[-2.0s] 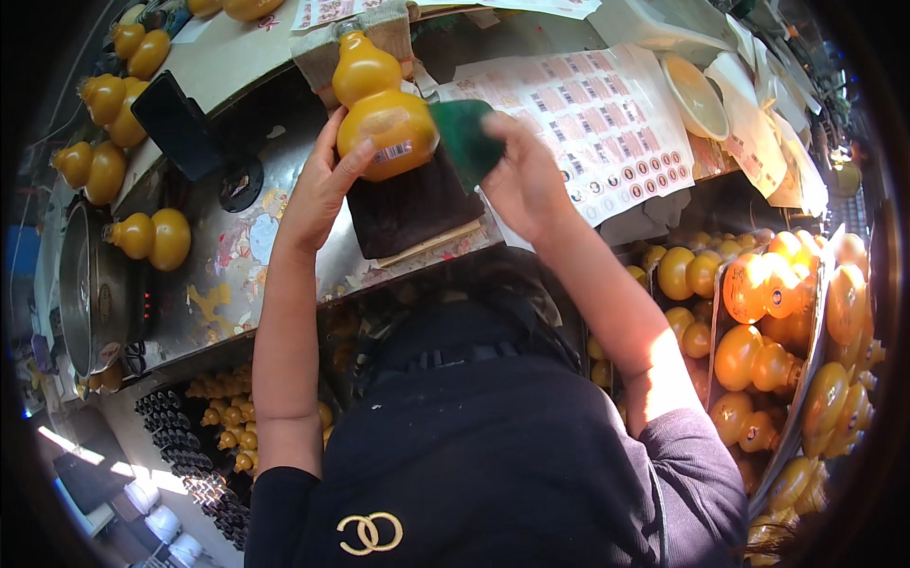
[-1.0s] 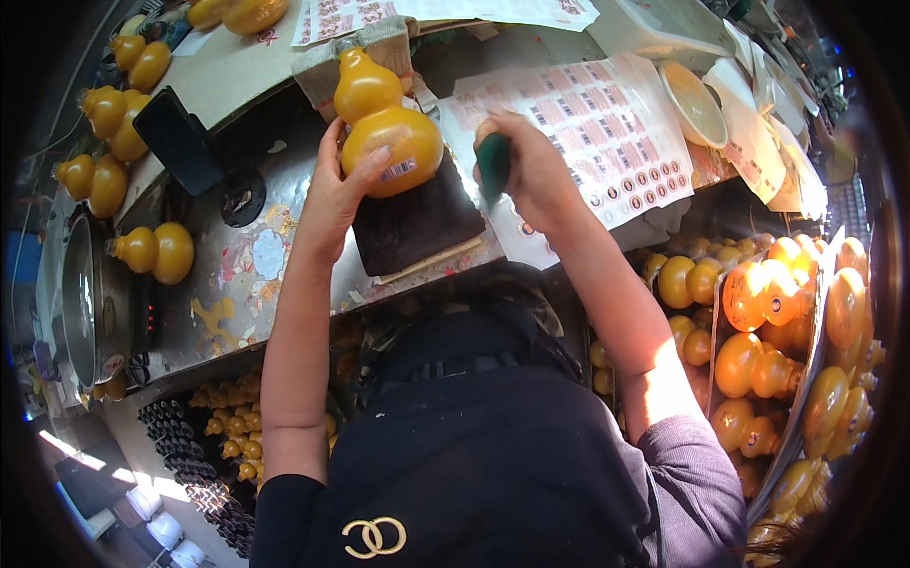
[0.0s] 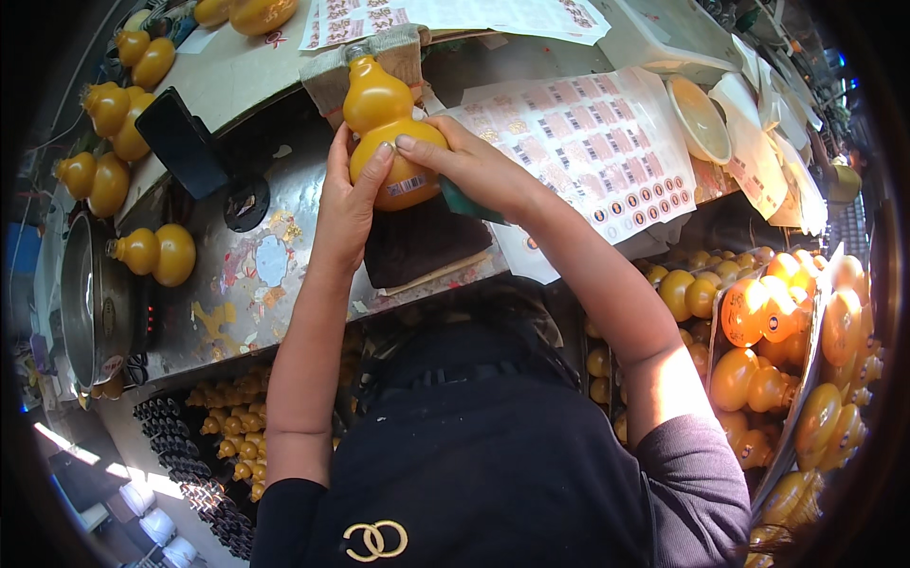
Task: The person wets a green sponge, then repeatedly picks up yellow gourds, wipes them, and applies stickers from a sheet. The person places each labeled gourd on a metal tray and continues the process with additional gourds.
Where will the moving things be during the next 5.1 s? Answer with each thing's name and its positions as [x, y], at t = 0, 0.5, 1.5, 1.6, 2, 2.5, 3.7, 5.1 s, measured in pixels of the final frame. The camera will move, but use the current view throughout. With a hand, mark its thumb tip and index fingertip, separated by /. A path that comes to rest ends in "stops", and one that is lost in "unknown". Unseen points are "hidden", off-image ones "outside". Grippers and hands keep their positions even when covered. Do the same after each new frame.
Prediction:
green scraper pad: [466, 202] [466, 200] [467, 195] [468, 196] [465, 209] [466, 217] [492, 162] [407, 132]
left hand: [386, 146]/[362, 120] [372, 137]/[361, 118] [379, 145]/[362, 123] [374, 144]/[361, 120] [350, 153]/[352, 129] [347, 153]/[354, 126] [395, 182]/[350, 121] [352, 161]/[356, 131]
right hand: [406, 139]/[410, 132] [412, 127]/[414, 132] [402, 136]/[414, 136] [403, 135]/[415, 133] [418, 136]/[418, 127] [429, 135]/[426, 123] [486, 180]/[499, 139] [406, 133]/[388, 103]

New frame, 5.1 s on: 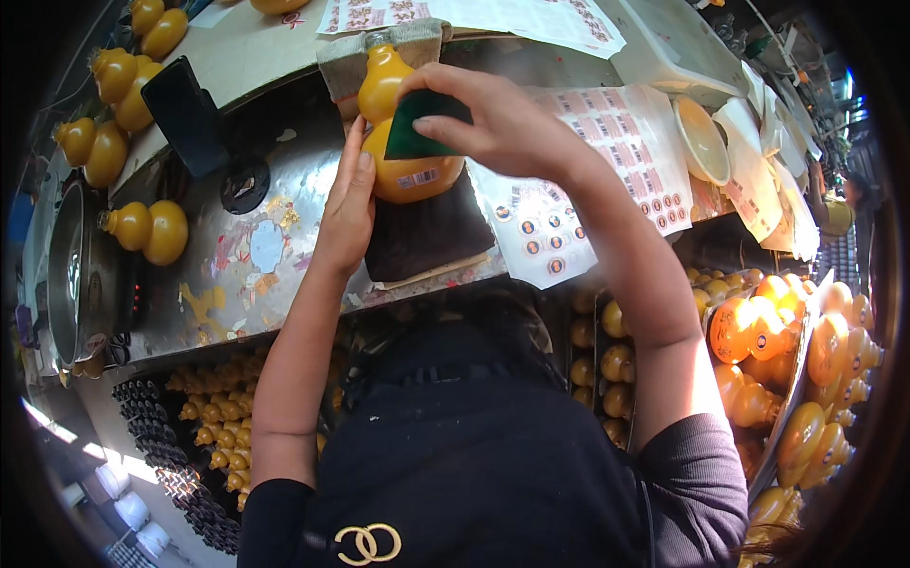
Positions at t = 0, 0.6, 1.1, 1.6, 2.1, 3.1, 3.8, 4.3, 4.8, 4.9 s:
green scraper pad: [422, 125] [435, 178] [450, 230] [489, 195] [453, 187] [587, 76] [607, 137] [473, 143] [497, 208] [499, 208]
gold lettering sticker: hidden hidden hidden hidden hidden [581, 29] [521, 78] [393, 133] [400, 147] [399, 141]
left hand: [362, 150]/[366, 120] [374, 124]/[376, 101] [405, 154]/[358, 103] [423, 190]/[356, 103] [417, 202]/[360, 111] [418, 198]/[364, 123] [403, 199]/[352, 111] [401, 165]/[357, 113] [386, 167]/[367, 127] [382, 159]/[368, 125]
right hand: [422, 126]/[406, 94] [462, 209]/[435, 201] [483, 238]/[460, 225] [500, 212]/[488, 186] [459, 204]/[450, 178] [594, 29]/[594, 45] [544, 73]/[517, 54] [381, 101]/[370, 62] [434, 137]/[441, 139] [435, 140]/[436, 138]

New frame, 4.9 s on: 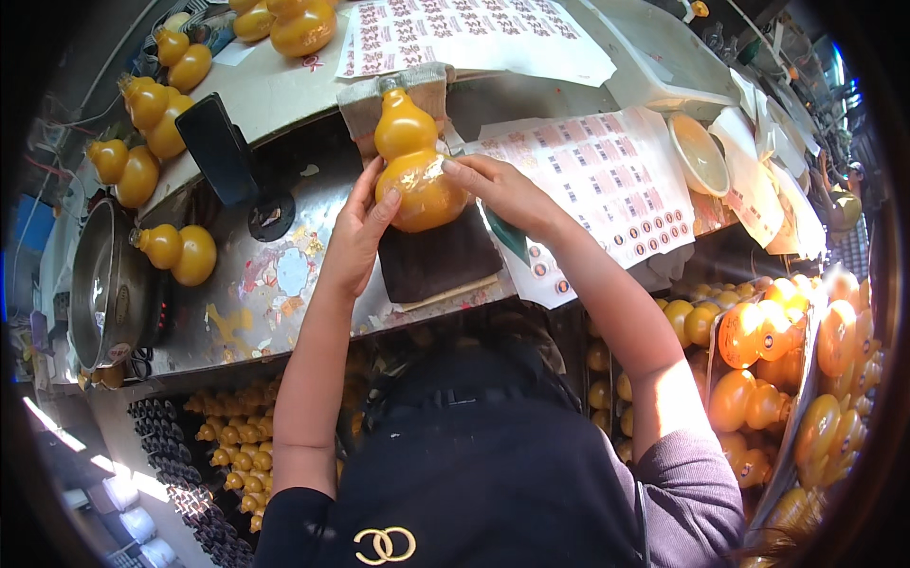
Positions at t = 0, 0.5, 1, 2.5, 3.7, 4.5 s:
green scraper pad: [506, 234] [509, 243] [510, 249] [513, 205] [461, 234] [506, 216]
right hand: [445, 174]/[447, 173] [447, 182]/[437, 180] [446, 196]/[440, 179] [518, 160]/[487, 169] [467, 248]/[468, 221] [445, 164]/[455, 157]

